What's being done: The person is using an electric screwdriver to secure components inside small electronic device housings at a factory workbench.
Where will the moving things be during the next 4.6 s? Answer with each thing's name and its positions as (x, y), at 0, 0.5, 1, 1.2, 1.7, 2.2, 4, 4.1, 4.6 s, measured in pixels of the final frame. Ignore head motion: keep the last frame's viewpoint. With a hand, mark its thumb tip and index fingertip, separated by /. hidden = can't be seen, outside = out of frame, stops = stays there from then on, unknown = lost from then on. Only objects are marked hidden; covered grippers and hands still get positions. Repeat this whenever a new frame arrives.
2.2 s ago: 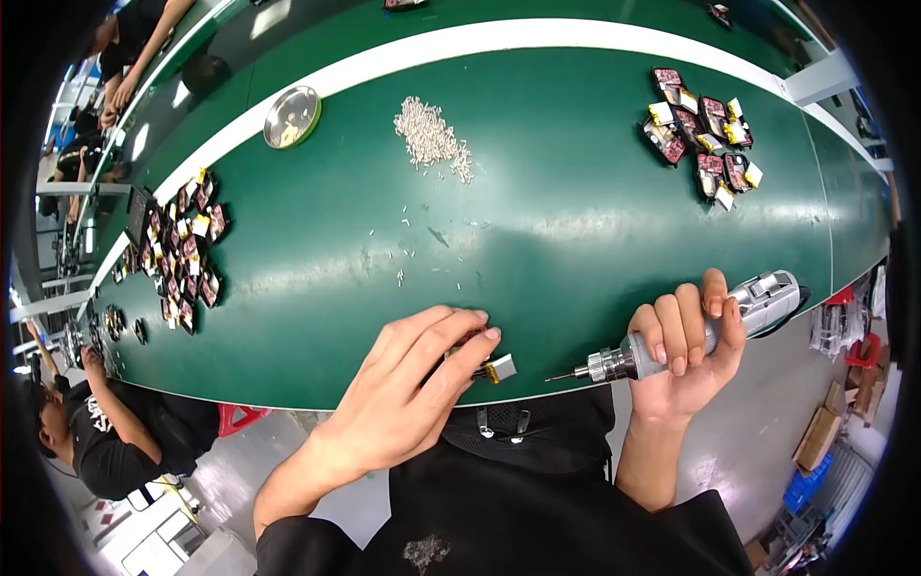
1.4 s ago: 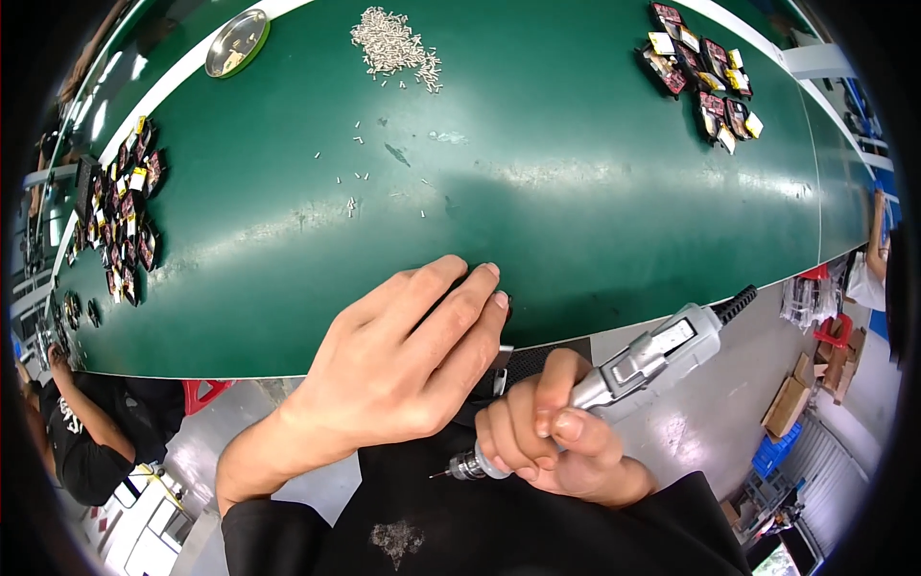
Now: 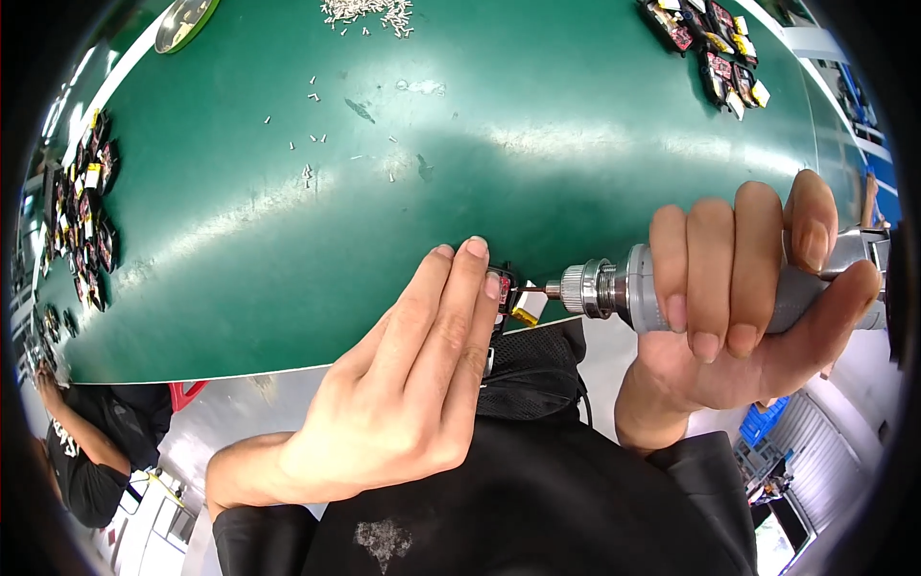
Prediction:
silver electric screwdriver: (734, 288) (733, 300) (766, 354) (799, 333) (733, 280) (706, 275) (749, 254) (727, 243) (691, 245)
black device housing with battery: (501, 298) (506, 297) (503, 289) (317, 245) (84, 235) hidden hidden hidden hidden
tiny silver screw: hidden hidden hidden hidden hidden hidden (506, 308) (504, 300) (487, 325)
left hand: (439, 323)/(472, 278) (453, 322)/(476, 283) (450, 332)/(482, 285) (304, 295)/(296, 228) (91, 224)/(75, 200) (260, 141)/(267, 114) (159, 219)/(207, 155) (101, 136)/(117, 107) (150, 24)/(130, 19)
right hand: (863, 269)/(805, 259) (873, 342)/(772, 307) (711, 475)/(731, 366) (855, 384)/(827, 340) (754, 303)/(712, 289) (742, 273)/(708, 272) (825, 214)/(799, 229) (778, 204)/(754, 224) (716, 219)/(695, 230)

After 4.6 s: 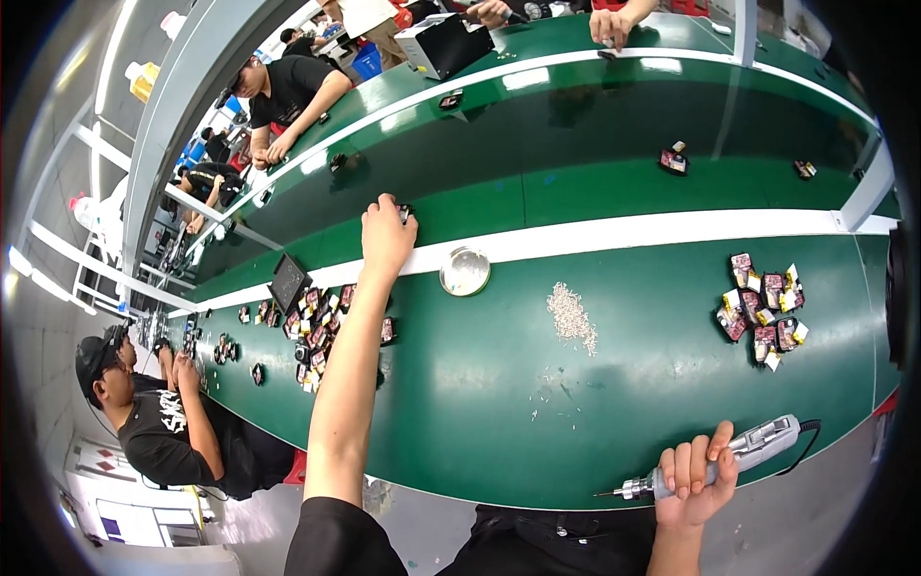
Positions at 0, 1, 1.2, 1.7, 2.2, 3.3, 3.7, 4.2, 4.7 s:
silver electric screwdriver: (712, 459) (652, 499) (625, 508) (616, 512) (662, 514) (610, 478) (621, 486) (693, 480) (698, 475)
black device housing with battery: (404, 215) (511, 450) (516, 447) (563, 475) (560, 482) (565, 483) (560, 484) (326, 339) hidden
tiny silver screw: (596, 495) (536, 529) (513, 539) hidden hidden hidden hidden hidden hidden
left hand: (409, 218)/(391, 201) (501, 460)/(512, 436) (506, 459)/(517, 431) (546, 497)/(556, 473) (542, 500)/(554, 480) (546, 498)/(557, 479) (546, 507)/(562, 481) (332, 342)/(325, 320) (511, 403)/(524, 380)
right hand: (730, 443)/(717, 451) (671, 484)/(658, 494) (626, 507)/(618, 513) (580, 512)/(581, 510) (702, 518)/(684, 510) (620, 485)/(624, 475) (583, 529)/(604, 506) (703, 487)/(691, 488) (695, 490)/(687, 486)

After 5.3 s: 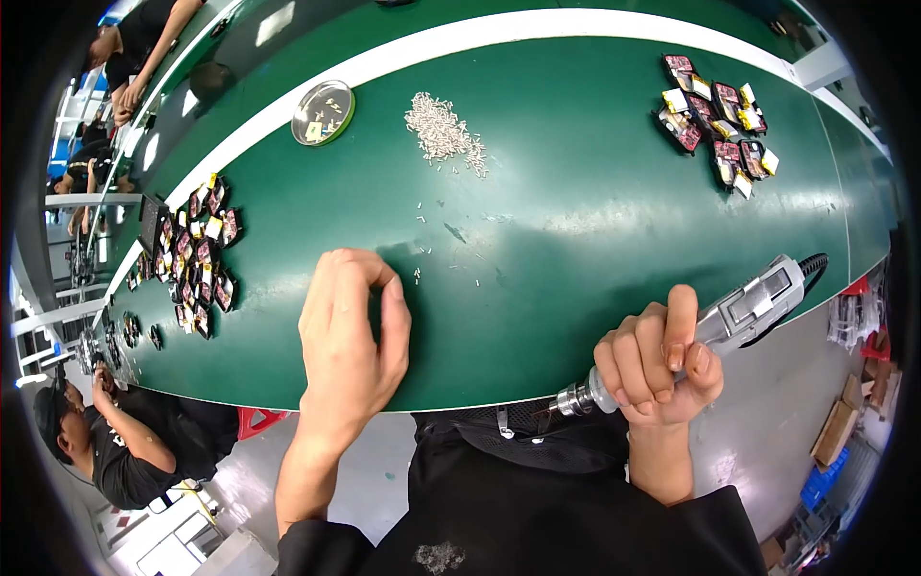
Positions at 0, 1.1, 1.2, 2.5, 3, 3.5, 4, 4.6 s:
silver electric screwdriver: (684, 346) (707, 370) (707, 371) (676, 313) (727, 334) (735, 347) (731, 348) (781, 352)
black device housing with battery: hidden hidden hidden (324, 24) (608, 298) (625, 305) (635, 320) hidden
left hand: (382, 283)/(382, 284) (526, 389)/(521, 392) (527, 385)/(520, 388) (339, 36)/(327, 18) (596, 311)/(619, 265) (613, 316)/(624, 290) (607, 357)/(615, 327) (603, 366)/(617, 320)
right hand: (706, 352)/(681, 357) (818, 349)/(789, 350) (816, 349)/(787, 350) (661, 297)/(643, 313) (681, 340)/(668, 360) (686, 351)/(674, 369) (661, 351)/(653, 347) (730, 350)/(708, 361)

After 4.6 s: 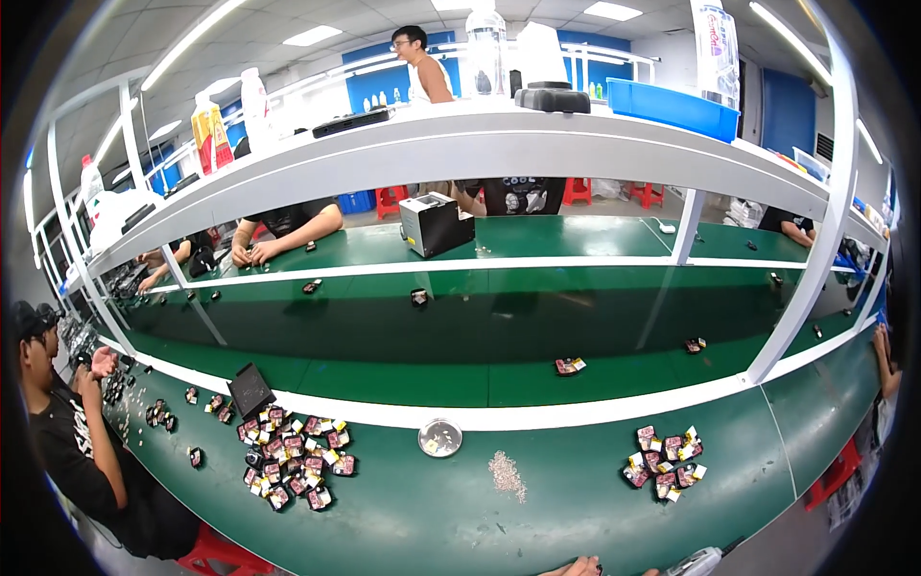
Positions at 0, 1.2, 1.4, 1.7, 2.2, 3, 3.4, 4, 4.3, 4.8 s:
silver electric screwdriver: (694, 566) (687, 537) (690, 531) (690, 539) (686, 542) (655, 557) (650, 561) (651, 560) (653, 556) (662, 550)
black device housing with battery: hidden outside outside outside outside (295, 448) hidden hidden hidden hidden
left hand: outside/(585, 575) outside/(585, 570) outside/(586, 569) outside/(589, 574) outside/(595, 569) (300, 453)/(292, 435) (464, 523)/(468, 509) (478, 527)/(480, 514) (483, 524)/(479, 518) outside/(551, 575)
right hand: (655, 575)/outside (715, 521)/(684, 533) (712, 523)/(685, 531) (667, 547)/(661, 553) (640, 558)/(645, 559) (668, 537)/(657, 545) (667, 542)/(655, 551) (663, 543)/(654, 551) (660, 541)/(652, 548) (691, 528)/(679, 532)

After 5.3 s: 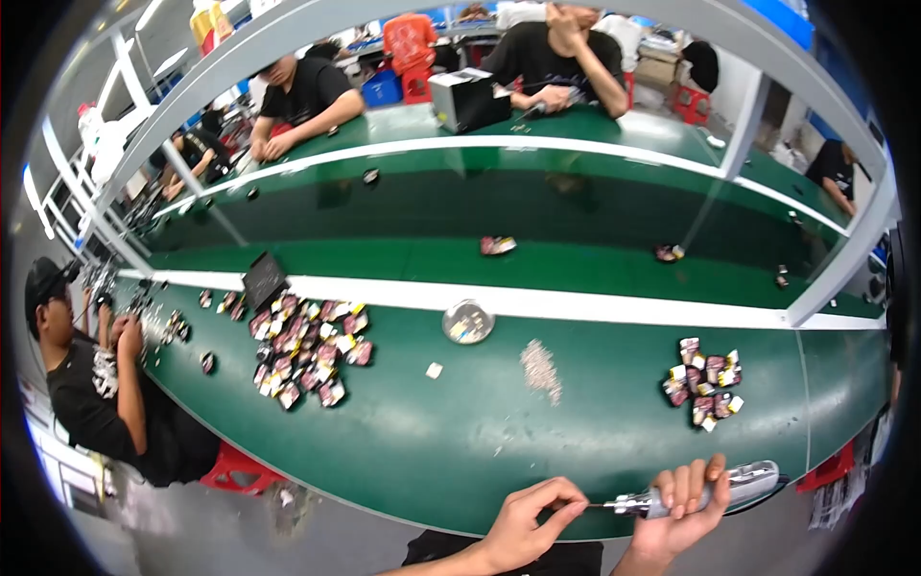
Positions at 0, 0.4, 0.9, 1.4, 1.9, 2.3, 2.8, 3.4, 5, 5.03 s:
silver electric screwdriver: (698, 494) (697, 502) (695, 496) (700, 492) (687, 498) (698, 498) (682, 543) (636, 548) (697, 492) (696, 495)
black device housing with battery: (497, 246) (497, 246) (497, 246) (497, 246) (541, 293) (575, 330) (642, 500) (652, 517) (632, 495) (631, 495)
left hand: (582, 505)/(580, 504) (583, 511)/(579, 511) (585, 507)/(584, 507) (593, 476)/(598, 448) (474, 249)/(451, 237) (561, 341)/(562, 319) (596, 517)/(625, 493) (582, 525)/(610, 508) (578, 531)/(606, 507) (578, 531)/(607, 507)
right hand: (729, 469)/(717, 474) (723, 478)/(710, 483) (724, 473)/(712, 478) (725, 469)/(715, 475) (709, 477)/(701, 478) (717, 476)/(708, 479) (683, 526)/(673, 533) (621, 530)/(615, 536) (705, 500)/(697, 497) (701, 504)/(697, 498)

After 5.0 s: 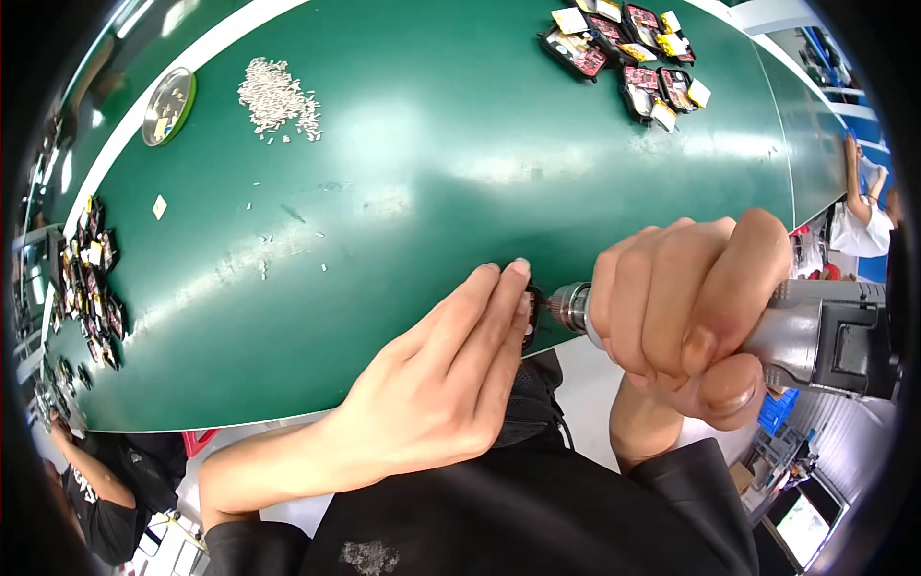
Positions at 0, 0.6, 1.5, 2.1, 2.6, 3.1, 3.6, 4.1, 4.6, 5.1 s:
silver electric screwdriver: (727, 328) (733, 325) (659, 312) (697, 369) (674, 372) (682, 341) (645, 286) (638, 278) (663, 325) (647, 359)
black device housing with battery: (528, 315) (105, 314) hidden hidden hidden hidden hidden hidden hidden hidden
black device housing with battery: hidden hidden hidden hidden hidden hidden hidden (165, 3) (555, 263) (541, 266)
tiny silver screw: hidden hidden hidden hidden (417, 409) (463, 370) (459, 354) (460, 369) (471, 419) (482, 463)
left hand: (474, 353)/(504, 302) (147, 319)/(112, 278) (247, 232)/(243, 217) (375, 401)/(391, 401) (401, 406)/(428, 405) (453, 364)/(446, 366) (178, 21)/(159, 28) (191, 20)/(181, 9) (499, 302)/(553, 248) (506, 307)/(546, 255)
right hand: (760, 391)/(723, 326) (783, 351)/(762, 330) (695, 302)/(665, 306) (834, 348)/(792, 348) (828, 343)/(787, 354) (812, 316)/(769, 328) (683, 240)/(664, 256) (656, 249)/(631, 264) (656, 311)/(641, 327) (650, 347)/(635, 364)

